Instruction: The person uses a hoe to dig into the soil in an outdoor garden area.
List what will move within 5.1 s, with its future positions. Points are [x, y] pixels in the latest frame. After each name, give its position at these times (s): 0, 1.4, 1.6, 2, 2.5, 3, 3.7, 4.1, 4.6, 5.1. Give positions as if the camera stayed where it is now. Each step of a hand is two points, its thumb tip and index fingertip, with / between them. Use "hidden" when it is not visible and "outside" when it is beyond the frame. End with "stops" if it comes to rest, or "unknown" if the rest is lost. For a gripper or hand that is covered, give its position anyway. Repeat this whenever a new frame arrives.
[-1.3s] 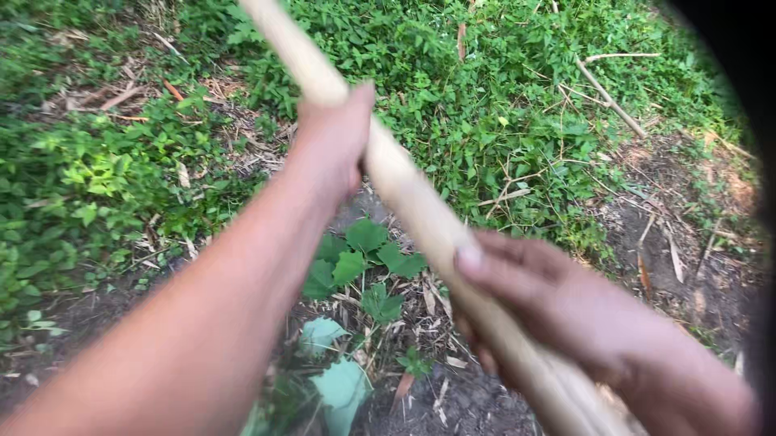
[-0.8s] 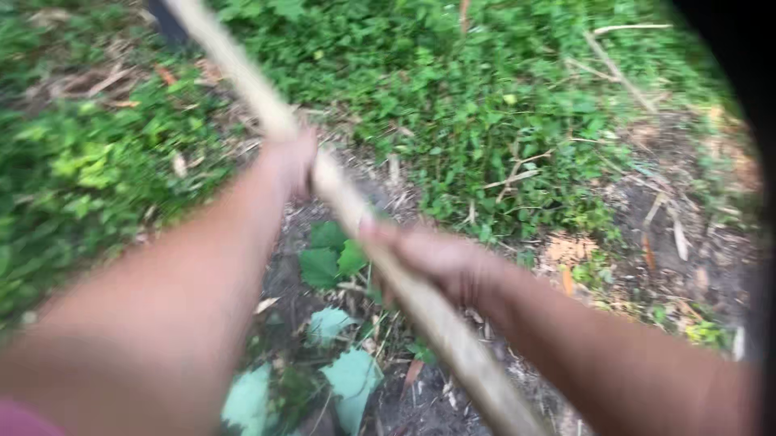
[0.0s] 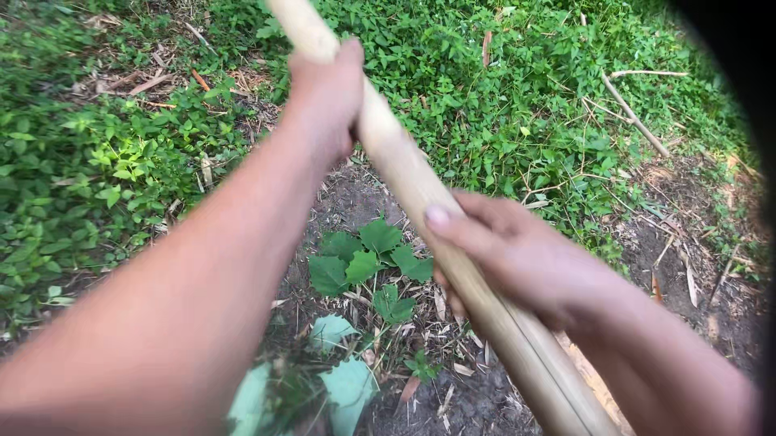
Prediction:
hoe with bamboo handle: [376, 124] [337, 203] [309, 272] [354, 307] [358, 178] [305, 300] [290, 146] [354, 310] [372, 183] [384, 306]
left hand: [354, 46]/[331, 56] [327, 159]/[300, 165] [350, 266]/[325, 279] [396, 306]/[383, 310] [340, 105]/[332, 116] [356, 284]/[354, 293] [265, 76]/[256, 97] [393, 307]/[387, 321] [350, 106]/[328, 121] [414, 298]/[382, 307]
right hand: [422, 213]/[420, 221] [374, 249]/[382, 276] [432, 364]/[436, 357] [524, 423]/[529, 398] [436, 292]/[429, 303] [461, 420]/[470, 407] [350, 234]/[355, 246] outside/[486, 430] [428, 259]/[431, 276] outside

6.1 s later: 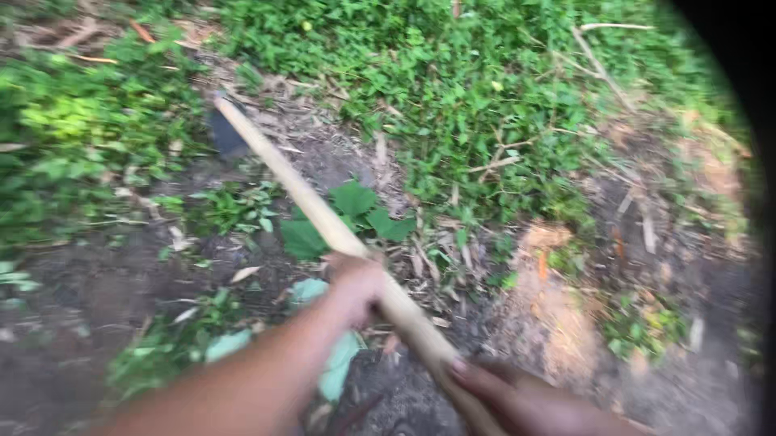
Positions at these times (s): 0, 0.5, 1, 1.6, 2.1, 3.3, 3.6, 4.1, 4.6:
hoe with bamboo handle: [346, 245] [414, 183] [355, 250] [389, 203] [364, 268] [355, 267] [355, 268] [372, 215] [391, 291]
left hand: [384, 254]/[360, 265] [404, 122]/[364, 124] [364, 190]/[334, 192] [377, 150]/[336, 151] [365, 228]/[348, 237] [348, 218]/[325, 229] [385, 269]/[361, 279] [356, 166]/[334, 170] [424, 292]/[395, 296]
right hand: [460, 363]/[466, 375] [467, 251]/[467, 276] [395, 280]/[395, 310] [436, 264]/[447, 281] [414, 308]/[417, 342] [400, 308]/[410, 338] [468, 390]/[486, 400] [423, 275]/[425, 290] [510, 431]/[532, 435]

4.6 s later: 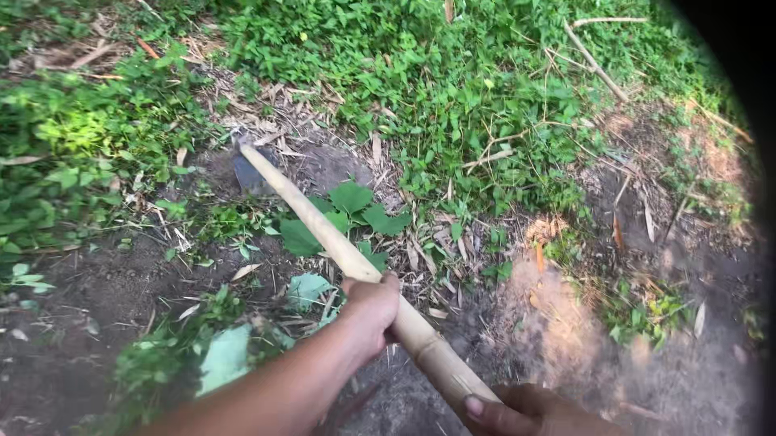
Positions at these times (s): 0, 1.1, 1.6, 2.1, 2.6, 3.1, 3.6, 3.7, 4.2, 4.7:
hoe with bamboo handle: [360, 270] [388, 256] [380, 234] [394, 293] [374, 330] [327, 243] [339, 353] [344, 323] [365, 335] [378, 345]
left hand: [394, 270]/[367, 277] [417, 262]/[389, 263] [380, 197]/[377, 214] [428, 306]/[412, 315] [409, 327]/[393, 322] [329, 180]/[310, 185] [385, 350]/[356, 346] [377, 312]/[341, 307] [395, 326]/[368, 322] [378, 294]/[342, 291]
right hand: [474, 396]/[498, 401] [466, 369]/[484, 386] [403, 262]/[401, 294] [475, 392]/[477, 415] outside [356, 304]/[363, 316] outside outside outside outside

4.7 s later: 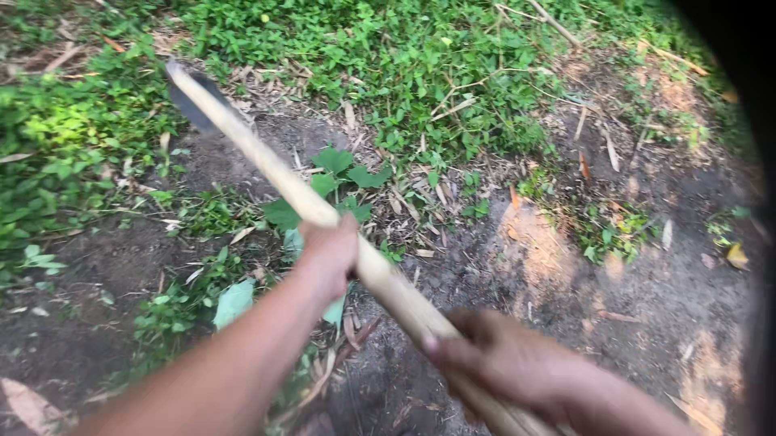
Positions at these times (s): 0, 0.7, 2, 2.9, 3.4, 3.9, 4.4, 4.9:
hoe with bamboo handle: [352, 248] [315, 256] [316, 261] [318, 281] [329, 309] [319, 280] [309, 285] [276, 238]
left hand: [351, 214]/[321, 221] [326, 253]/[311, 267] [303, 221]/[300, 231] [304, 237]/[294, 247] [317, 266]/[310, 273] [310, 232]/[295, 238] [302, 246]/[297, 256] [260, 187]/[244, 199]
right hand: [423, 340]/[439, 343] [411, 334]/[429, 344] [347, 293]/[353, 309] [347, 352]/[343, 298] [370, 389]/[359, 347] [370, 389]/[364, 322] [361, 370]/[358, 327] [337, 337]/[328, 277]

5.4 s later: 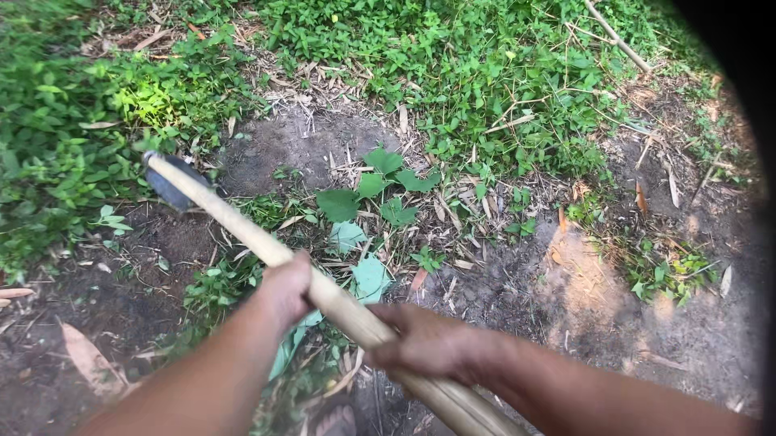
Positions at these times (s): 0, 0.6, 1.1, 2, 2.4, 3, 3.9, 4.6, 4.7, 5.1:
hoe with bamboo handle: [318, 288] [394, 368] [356, 281] [312, 305] [358, 360] [412, 291] [444, 284] [421, 370] [429, 342] [410, 268]
left hand: [307, 250]/[306, 262] [425, 354]/[408, 366] [334, 223]/[303, 228] [308, 253]/[299, 262] [389, 339]/[367, 342] [398, 239]/[379, 243] [435, 229]/[423, 237] [464, 373]/[446, 371] [461, 340]/[422, 330] [398, 213]/[393, 224]
right hand: [369, 359]/[362, 329] outside [423, 406]/[400, 348] outside/[377, 367] outside [449, 391]/[438, 352] [489, 375]/[486, 337] outside outside [433, 329]/[431, 310]

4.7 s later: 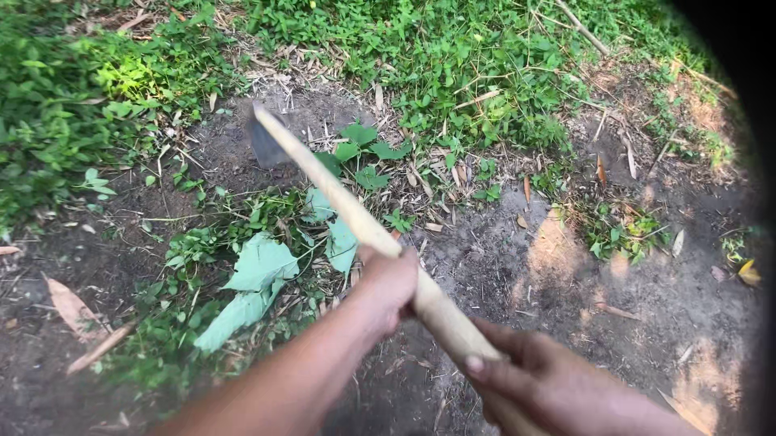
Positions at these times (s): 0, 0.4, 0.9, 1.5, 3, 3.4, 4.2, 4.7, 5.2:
hoe with bamboo handle: [382, 245] [368, 191] [374, 250] [381, 281] [385, 220] [425, 225] [457, 266] [468, 221] [459, 283]
left hand: [412, 247]/[382, 249] [359, 150]/[356, 164] [405, 250]/[368, 251] [383, 252]/[375, 266] [414, 225]/[403, 233] [447, 233]/[455, 243] [483, 281]/[480, 291] [475, 226]/[482, 241] [480, 289]/[478, 305]
right hand: [466, 360]/[465, 331] [381, 222]/[385, 220] [439, 371]/[441, 331] [417, 334]/[418, 321] [447, 352]/[464, 321] [435, 241]/[432, 259] [529, 432]/[533, 373] [466, 229]/[464, 235] [482, 377]/[494, 353]

